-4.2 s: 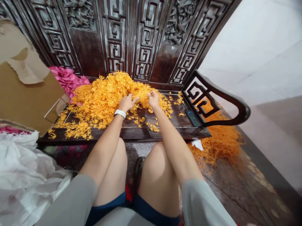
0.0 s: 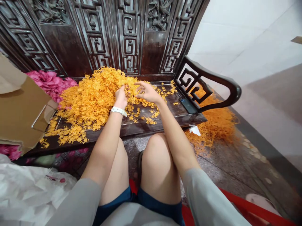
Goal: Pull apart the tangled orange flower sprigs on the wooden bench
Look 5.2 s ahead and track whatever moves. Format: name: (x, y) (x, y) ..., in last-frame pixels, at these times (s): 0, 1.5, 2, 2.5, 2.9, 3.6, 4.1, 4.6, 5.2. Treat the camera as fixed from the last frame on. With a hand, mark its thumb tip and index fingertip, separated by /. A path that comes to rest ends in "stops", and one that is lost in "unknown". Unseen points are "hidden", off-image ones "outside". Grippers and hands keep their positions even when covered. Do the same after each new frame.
orange plastic flower sprig: (131, 88) (136, 82) (132, 87) (121, 89) (130, 82) (132, 80) (134, 84) (120, 76) (132, 82)
left hand: (123, 81)/(126, 85) (140, 92)/(136, 89) (131, 87)/(129, 86) (117, 87)/(114, 87) (131, 89)/(130, 88) (135, 84)/(132, 85) (135, 87)/(133, 85) (127, 85)/(124, 82) (134, 84)/(133, 86)
right hand: (131, 95)/(133, 86) (162, 88)/(164, 88) (137, 89)/(138, 90) (165, 87)/(167, 84) (131, 92)/(136, 91) (135, 85)/(139, 87) (146, 84)/(149, 86) (160, 90)/(163, 93) (142, 81)/(143, 82)

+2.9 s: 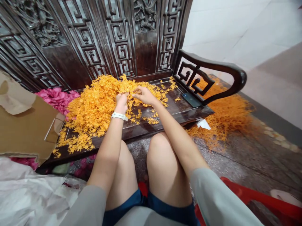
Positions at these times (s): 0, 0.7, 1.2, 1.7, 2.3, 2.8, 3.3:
orange plastic flower sprig: (126, 87) (128, 84) (131, 87) (115, 83) (128, 86) (132, 88) (118, 90)
left hand: (129, 93)/(127, 92) (131, 87)/(128, 89) (132, 90)/(129, 89) (124, 89)/(120, 87) (130, 88)/(129, 89) (130, 92)/(129, 91) (119, 89)/(117, 91)
right hand: (128, 96)/(133, 94) (131, 88)/(135, 90) (143, 85)/(145, 87) (158, 89)/(162, 92) (138, 84)/(139, 85) (135, 86)/(138, 89) (140, 77)/(141, 81)

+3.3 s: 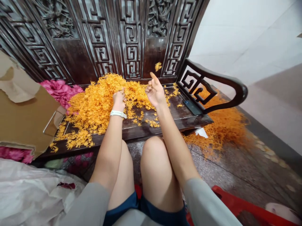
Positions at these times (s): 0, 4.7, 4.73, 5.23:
orange plastic flower sprig: (125, 90) (127, 92) (126, 92) (137, 90)
left hand: (126, 89)/(124, 90) (124, 88)/(122, 94) (124, 87)/(122, 93) (140, 96)/(137, 96)
right hand: (150, 80)/(150, 84) (147, 81)/(148, 98) (148, 80)/(148, 95) (141, 87)/(143, 93)

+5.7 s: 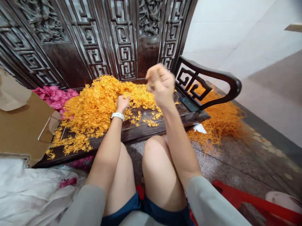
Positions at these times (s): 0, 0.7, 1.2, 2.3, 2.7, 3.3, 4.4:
orange plastic flower sprig: (130, 94) (134, 93) (139, 91) (142, 94) (139, 94) (136, 93) (139, 95)
left hand: (129, 96)/(128, 99) (133, 100)/(133, 101) (138, 94)/(137, 101) (145, 93)/(137, 102) (132, 91)/(133, 99) (130, 88)/(127, 96) (135, 89)/(136, 93)
right hand: (150, 64)/(142, 76) (133, 98)/(132, 96) (143, 86)/(145, 88) (143, 90)/(145, 95) (143, 91)/(149, 97) (145, 91)/(148, 87) (140, 104)/(152, 110)

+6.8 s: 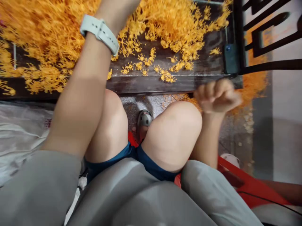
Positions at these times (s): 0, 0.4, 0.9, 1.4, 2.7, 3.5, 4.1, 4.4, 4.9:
right hand: (209, 85)/(202, 94) (142, 101)/(142, 99) (130, 108)/(127, 106) (159, 115)/(160, 114) outside unknown

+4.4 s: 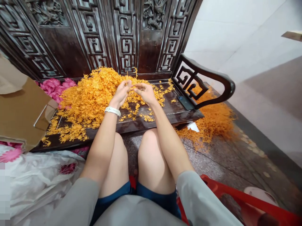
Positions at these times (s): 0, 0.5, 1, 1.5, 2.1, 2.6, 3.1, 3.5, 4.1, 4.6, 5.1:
orange plastic flower sprig: (133, 80) (129, 81) (125, 77) (125, 77) (126, 77) (132, 78) (119, 79) (110, 80) (108, 72) (116, 73) (134, 88)
left hand: (132, 81)/(131, 82) (131, 84)/(129, 85) (131, 87)/(125, 85) (130, 88)/(123, 85) (130, 87)/(124, 84) (134, 82)/(125, 84) unknown
right hand: (130, 88)/(134, 87) (130, 90)/(138, 86) (128, 91)/(134, 87) (131, 87)/(135, 87) (129, 86)/(134, 88) (128, 87)/(135, 88) (124, 89)/(134, 89) (138, 89)/(141, 84) (126, 92)/(130, 89) (123, 94)/(128, 91) (134, 87)/(137, 83)

